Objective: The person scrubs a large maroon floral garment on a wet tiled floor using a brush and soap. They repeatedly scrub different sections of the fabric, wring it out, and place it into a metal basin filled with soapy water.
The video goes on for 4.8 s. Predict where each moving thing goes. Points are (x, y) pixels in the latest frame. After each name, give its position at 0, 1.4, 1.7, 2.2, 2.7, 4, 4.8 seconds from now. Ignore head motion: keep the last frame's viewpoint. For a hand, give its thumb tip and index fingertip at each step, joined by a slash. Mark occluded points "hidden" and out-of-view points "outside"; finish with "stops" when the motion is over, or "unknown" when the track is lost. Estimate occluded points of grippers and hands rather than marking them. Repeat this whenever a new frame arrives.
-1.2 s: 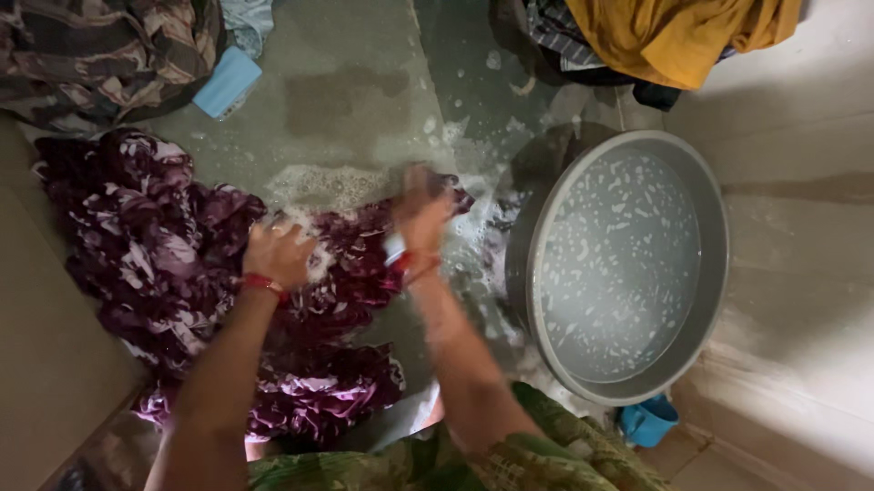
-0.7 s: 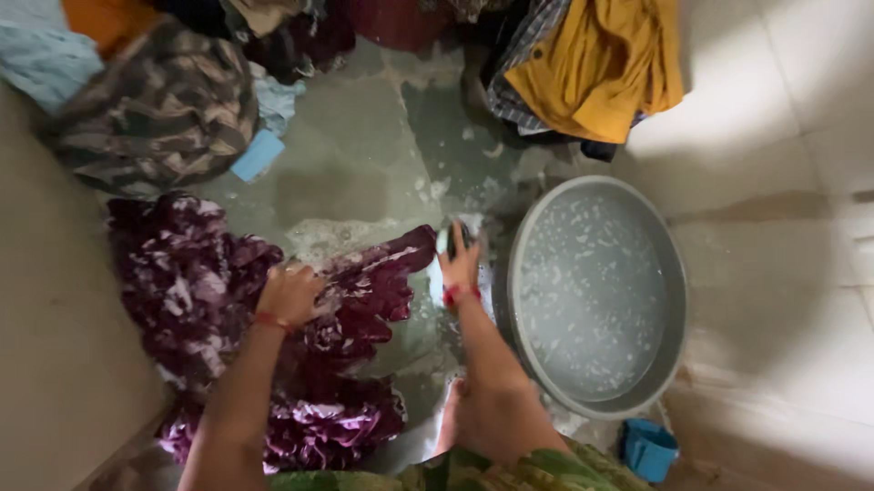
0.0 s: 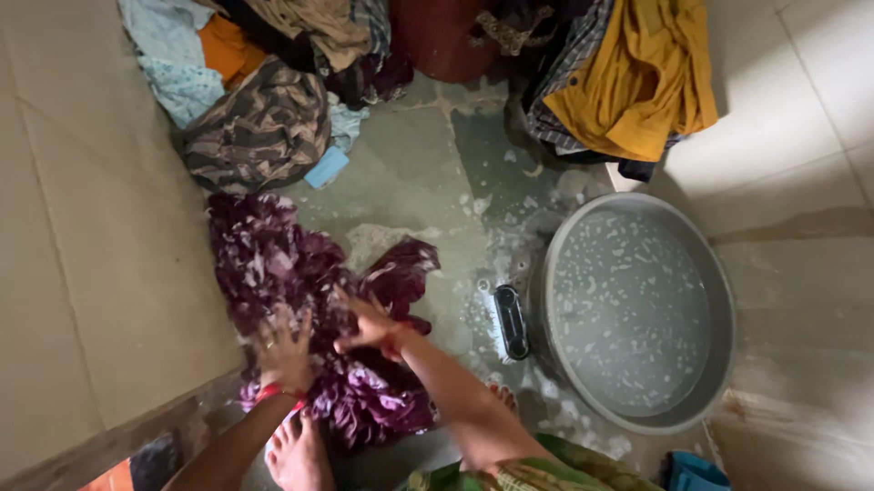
maroon floral garment: (321, 327) (710, 346) (639, 313) (611, 305) (615, 303) (643, 308) (643, 298)
left hand: (310, 360)/(309, 313) (716, 303)/(722, 256) (583, 368)/(627, 315) (571, 343)/(590, 308) (596, 325)/(625, 293) (596, 355)/(593, 337) (598, 358)/(599, 337)
right hand: (338, 350)/(340, 286) (744, 350)/(787, 305) (610, 372)/(622, 318) (582, 349)/(597, 315) (607, 357)/(610, 319) outside (706, 335)/(735, 303)

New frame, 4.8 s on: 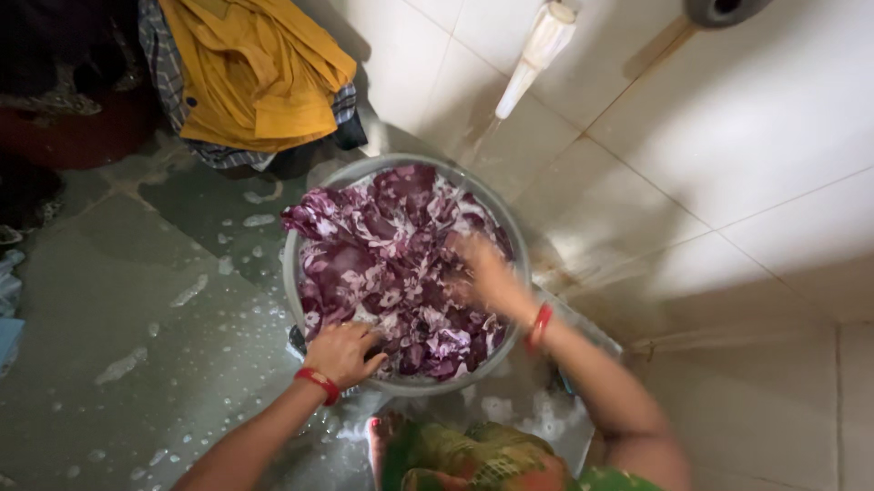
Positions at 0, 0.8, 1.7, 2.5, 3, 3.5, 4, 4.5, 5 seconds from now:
maroon floral garment: (396, 270) (399, 263) (405, 267) (408, 263) (405, 275) (402, 277) (379, 274) (364, 271) (358, 275)
left hand: (384, 358)/(380, 334) (406, 317)/(409, 288) (400, 315)/(394, 288) (400, 320)/(398, 306) (392, 341)/(395, 305) (401, 337)/(403, 316) (398, 309)/(399, 297) (399, 334)/(405, 330) (397, 300)/(402, 293)
right hand: (454, 273)/(462, 226) (428, 323)/(409, 309) (415, 293)/(396, 278) (422, 323)/(415, 304) (393, 319)/(387, 295) (461, 272)/(471, 249) (388, 315)/(385, 289) (406, 322)/(399, 297) (368, 281)/(346, 258)

